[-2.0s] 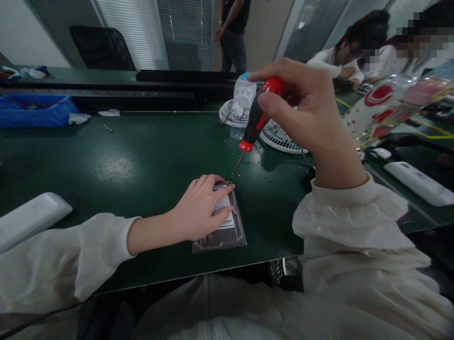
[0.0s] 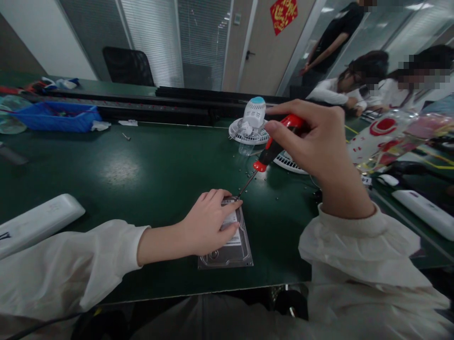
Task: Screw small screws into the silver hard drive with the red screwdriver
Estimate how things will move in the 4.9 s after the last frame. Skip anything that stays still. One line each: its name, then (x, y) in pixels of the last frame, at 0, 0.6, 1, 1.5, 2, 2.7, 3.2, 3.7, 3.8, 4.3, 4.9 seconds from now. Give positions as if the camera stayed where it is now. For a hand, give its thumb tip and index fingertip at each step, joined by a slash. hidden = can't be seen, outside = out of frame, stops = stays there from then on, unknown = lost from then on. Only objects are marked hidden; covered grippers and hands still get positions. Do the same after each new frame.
right hand: (266, 124)/(261, 114) (271, 129)/(258, 117) (269, 130)/(259, 116) (270, 126)/(261, 118) (271, 130)/(260, 116) (274, 130)/(262, 122) (273, 131)/(268, 125) (268, 131)/(274, 126) (267, 130)/(273, 127) (267, 132)/(265, 124) (270, 132)/(258, 116)

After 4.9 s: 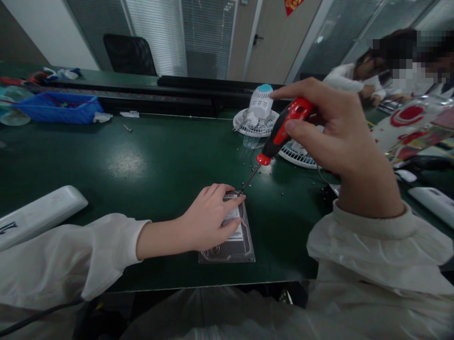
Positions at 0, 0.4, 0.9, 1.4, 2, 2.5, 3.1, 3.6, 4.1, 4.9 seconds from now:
right hand: (279, 120)/(266, 102) (276, 122)/(265, 98) (276, 121)/(266, 96) (277, 119)/(266, 93) (283, 117)/(268, 96) (273, 120)/(264, 100) (268, 117)/(270, 109) (271, 118)/(268, 107) stops

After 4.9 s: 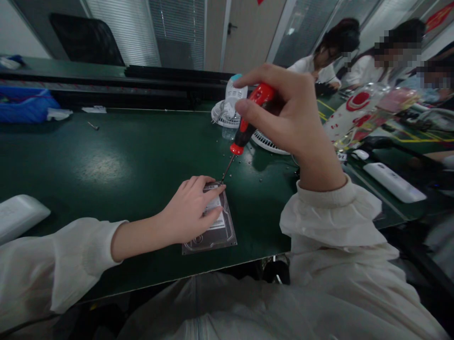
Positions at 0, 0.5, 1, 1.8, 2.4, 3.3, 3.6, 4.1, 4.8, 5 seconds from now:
right hand: (238, 104)/(229, 92) (242, 107)/(231, 89) (252, 105)/(243, 96) (253, 104)/(231, 89) (245, 103)/(232, 100) (248, 116)/(229, 96) (245, 109)/(233, 98) (248, 113)/(233, 99) (240, 117)/(234, 96) (241, 118)/(234, 93)

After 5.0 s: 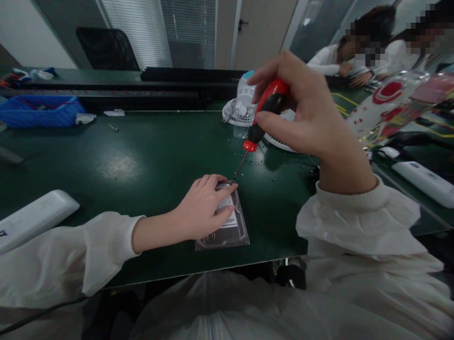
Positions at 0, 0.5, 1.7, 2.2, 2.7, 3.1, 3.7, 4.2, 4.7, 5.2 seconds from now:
right hand: (256, 116)/(249, 91) (253, 111)/(251, 93) (258, 107)/(246, 98) (264, 115)/(244, 96) (259, 117)/(245, 92) (260, 109)/(246, 99) (259, 108)/(245, 90) (262, 112)/(251, 101) (252, 108)/(245, 106) (259, 104)/(244, 96)

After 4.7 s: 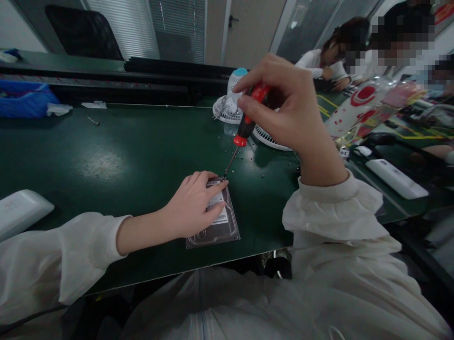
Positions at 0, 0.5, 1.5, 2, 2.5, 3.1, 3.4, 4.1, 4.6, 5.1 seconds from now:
right hand: (242, 102)/(234, 100) (248, 99)/(233, 91) (252, 102)/(236, 89) (252, 105)/(238, 91) (255, 105)/(239, 93) (256, 106)/(238, 88) (255, 106)/(239, 86) (248, 102)/(240, 89) (253, 109)/(241, 87) (253, 98)/(237, 83)

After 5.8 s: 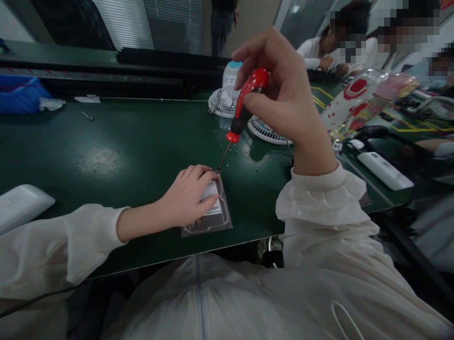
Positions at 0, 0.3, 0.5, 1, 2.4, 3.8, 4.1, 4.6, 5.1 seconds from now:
red and black screwdriver: (239, 124) (238, 121) (239, 120) (240, 118) (242, 120) (244, 118) (248, 105) (280, 166) (270, 177)
left hand: (217, 194)/(218, 180) (217, 194)/(218, 179) (217, 194)/(218, 180) (217, 194)/(218, 180) (217, 195)/(219, 180) (217, 194)/(218, 179) (216, 193)/(217, 177) (221, 181)/(218, 170) (221, 163)/(221, 163)
right hand: (245, 102)/(232, 77) (237, 98)/(229, 85) (241, 93)/(230, 84) (239, 97)/(230, 83) (241, 99)/(230, 85) (243, 92)/(236, 79) (253, 91)/(251, 81) (278, 173)/(280, 167) (262, 185)/(269, 178)

